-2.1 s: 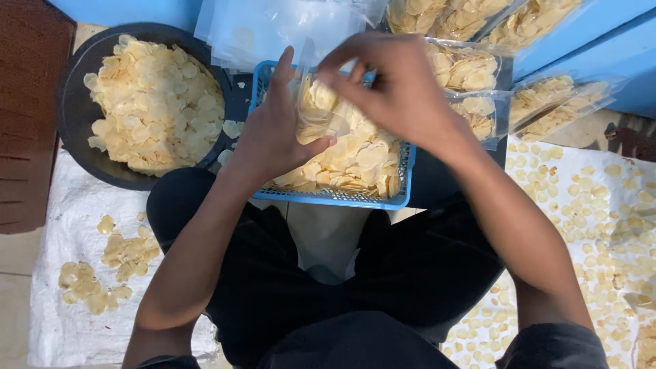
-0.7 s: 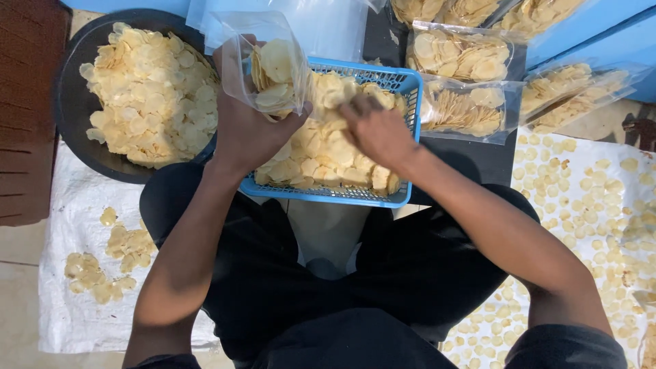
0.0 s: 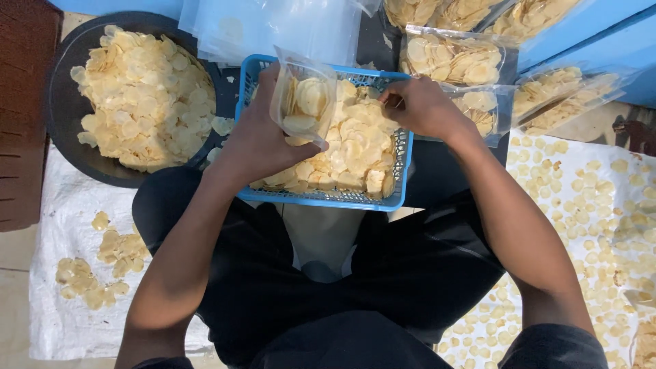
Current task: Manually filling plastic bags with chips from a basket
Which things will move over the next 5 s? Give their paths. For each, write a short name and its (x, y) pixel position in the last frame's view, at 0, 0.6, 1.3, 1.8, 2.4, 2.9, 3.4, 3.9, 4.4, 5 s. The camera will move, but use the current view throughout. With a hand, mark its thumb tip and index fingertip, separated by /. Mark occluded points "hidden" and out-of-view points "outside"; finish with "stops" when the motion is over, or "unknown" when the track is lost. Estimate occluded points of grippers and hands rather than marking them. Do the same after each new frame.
clear plastic bag of chips: (303, 100) (309, 103) (307, 104) (308, 104) (313, 111) (316, 112) (322, 107) (326, 105) (320, 102) (319, 99)
pale round chip: (393, 107) (387, 96) (392, 103) (368, 106) (317, 112) (314, 121) hidden hidden hidden hidden
left hand: (326, 142)/(285, 57) (325, 146)/(286, 63) (324, 146)/(285, 64) (326, 147)/(284, 62) (334, 154)/(294, 58) (332, 155)/(299, 59) (334, 153)/(300, 58) (331, 153)/(304, 61) (332, 145)/(287, 53) (335, 143)/(289, 49)
right hand: (385, 108)/(380, 103) (393, 90)/(397, 92) (398, 101)/(397, 94) (398, 111)/(401, 115) (329, 116)/(338, 101) (331, 114)/(328, 109) (355, 93)/(354, 108) (334, 126)/(378, 153) (399, 87)/(384, 90) (380, 91)/(379, 82)

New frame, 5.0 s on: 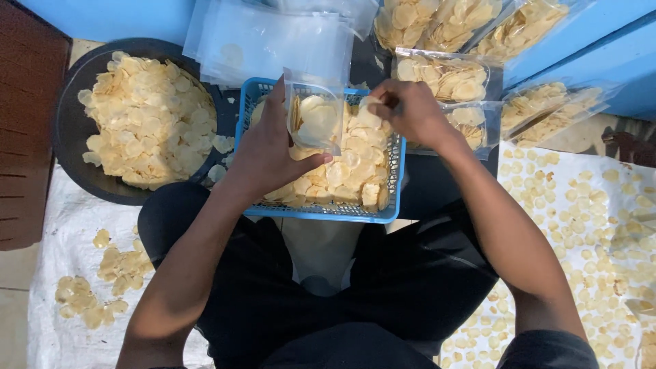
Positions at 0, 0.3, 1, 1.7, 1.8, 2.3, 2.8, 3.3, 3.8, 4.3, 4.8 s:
clear plastic bag of chips: (315, 117) (322, 117) (309, 121) (314, 119) (322, 125) (326, 118) (324, 120) (327, 117) (322, 127) (330, 132) (344, 127)
left hand: (330, 157)/(285, 73) (332, 161)/(292, 75) (331, 163)/(296, 79) (335, 162)/(302, 81) (334, 162)/(298, 79) (334, 161)/(296, 77) (331, 162)/(293, 79) (327, 162)/(306, 82) (322, 172)/(309, 92) (326, 173)/(312, 101) (338, 159)/(327, 100)
right hand: (372, 108)/(371, 100) (376, 96)/(378, 84) (322, 100)/(328, 107) (324, 118)/(336, 150) (313, 117)/(311, 118) (355, 148)/(366, 118) (378, 120)/(380, 118) (378, 115)/(378, 101) (380, 108)/(384, 114) (374, 123)/(390, 106) (357, 98)/(366, 109)

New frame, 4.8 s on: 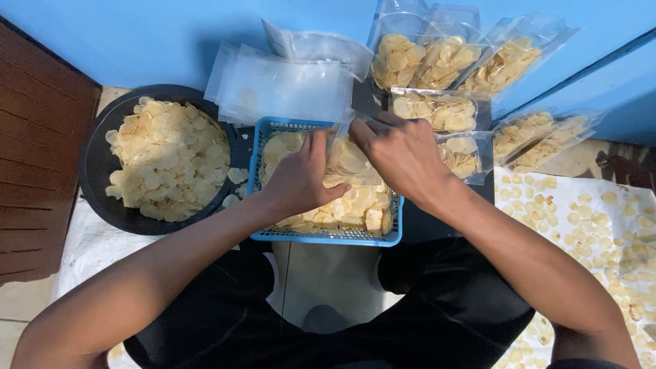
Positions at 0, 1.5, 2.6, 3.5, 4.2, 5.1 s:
clear plastic bag of chips: (348, 156) (347, 153) (332, 149) (337, 151) (335, 150) (331, 150)
pale round chip: hidden hidden (376, 164) (358, 135) hidden hidden
left hand: (344, 185)/(332, 132) (344, 191)/(326, 122) (326, 182)/(315, 123) (334, 189)/(319, 133) (326, 182)/(319, 124) (324, 184)/(316, 126)
right hand: (360, 131)/(368, 140) (364, 200)/(367, 193) (379, 162)/(382, 157) (371, 138)/(373, 127) (366, 182)/(362, 174) (373, 163)/(374, 150)

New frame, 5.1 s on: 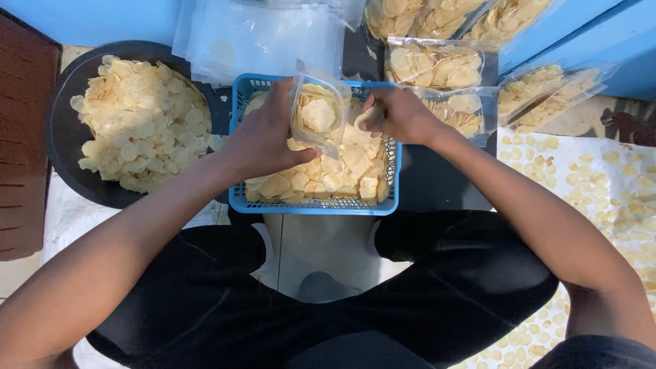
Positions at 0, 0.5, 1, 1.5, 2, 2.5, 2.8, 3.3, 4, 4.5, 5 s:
pale round chip: (367, 119) (358, 104) hidden hidden hidden hidden hidden hidden hidden hidden hidden
pale round chip: hidden hidden hidden hidden hidden (367, 128) (376, 60) hidden hidden hidden hidden
pale round chip: hidden hidden hidden hidden hidden hidden hidden hidden (367, 131) (374, 79) hidden
right hand: (366, 127)/(367, 113) (361, 112)/(362, 104) (336, 109)/(335, 86) (390, 93)/(364, 86) (360, 165)/(359, 145) (371, 129)/(369, 113) (390, 60)/(384, 41) (381, 64)/(374, 54) (368, 132)/(367, 127) (370, 86)/(365, 65) (355, 99)/(341, 91)

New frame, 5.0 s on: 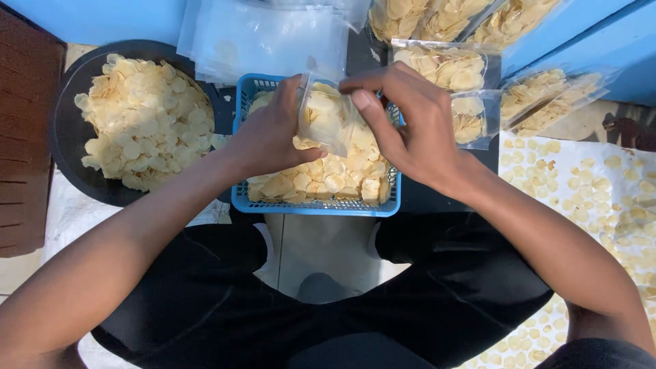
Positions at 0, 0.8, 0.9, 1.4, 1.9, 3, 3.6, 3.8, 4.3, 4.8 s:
clear plastic bag of chips: (324, 115) (334, 107) (335, 105) (340, 97) (438, 59) (449, 168) (435, 181) stops
left hand: (325, 154)/(309, 81) (328, 154)/(313, 80) (329, 152)/(313, 80) (341, 140)/(305, 83) (348, 132)/(316, 49) (317, 93)/(292, 41) (298, 112)/(282, 72) (284, 112)/(267, 77) (271, 107)/(256, 79) (262, 101)/(247, 75)
right hand: (360, 97)/(345, 89) (340, 152)/(336, 133) (340, 144)/(338, 131) (315, 127)/(343, 69) (503, 27)/(483, 6) (474, 178)/(467, 181) (499, 184)/(501, 193) (537, 142)/(567, 138) (321, 52)/(356, 56) (354, 54)/(357, 49)

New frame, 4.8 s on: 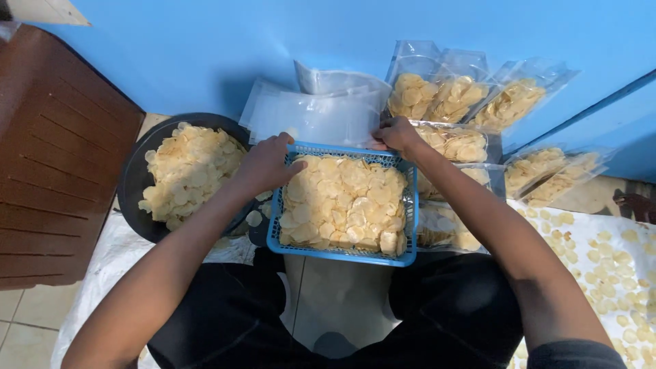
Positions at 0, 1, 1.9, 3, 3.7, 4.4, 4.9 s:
empty clear plastic bag: (320, 118) (320, 118) (326, 109) (311, 119) (315, 119) (345, 107) (329, 98)
left hand: (302, 161)/(291, 142) (308, 155)/(299, 136) (320, 147)/(309, 124) (325, 158)/(309, 131) (317, 152)/(301, 128) (332, 128)/(324, 122) (305, 116)/(313, 115)
right hand: (375, 130)/(378, 127) (357, 124)/(372, 131) (343, 120)/(349, 123) (331, 139)/(359, 123) (363, 121)/(369, 120) (323, 146)/(329, 135) (335, 126)/(337, 109)

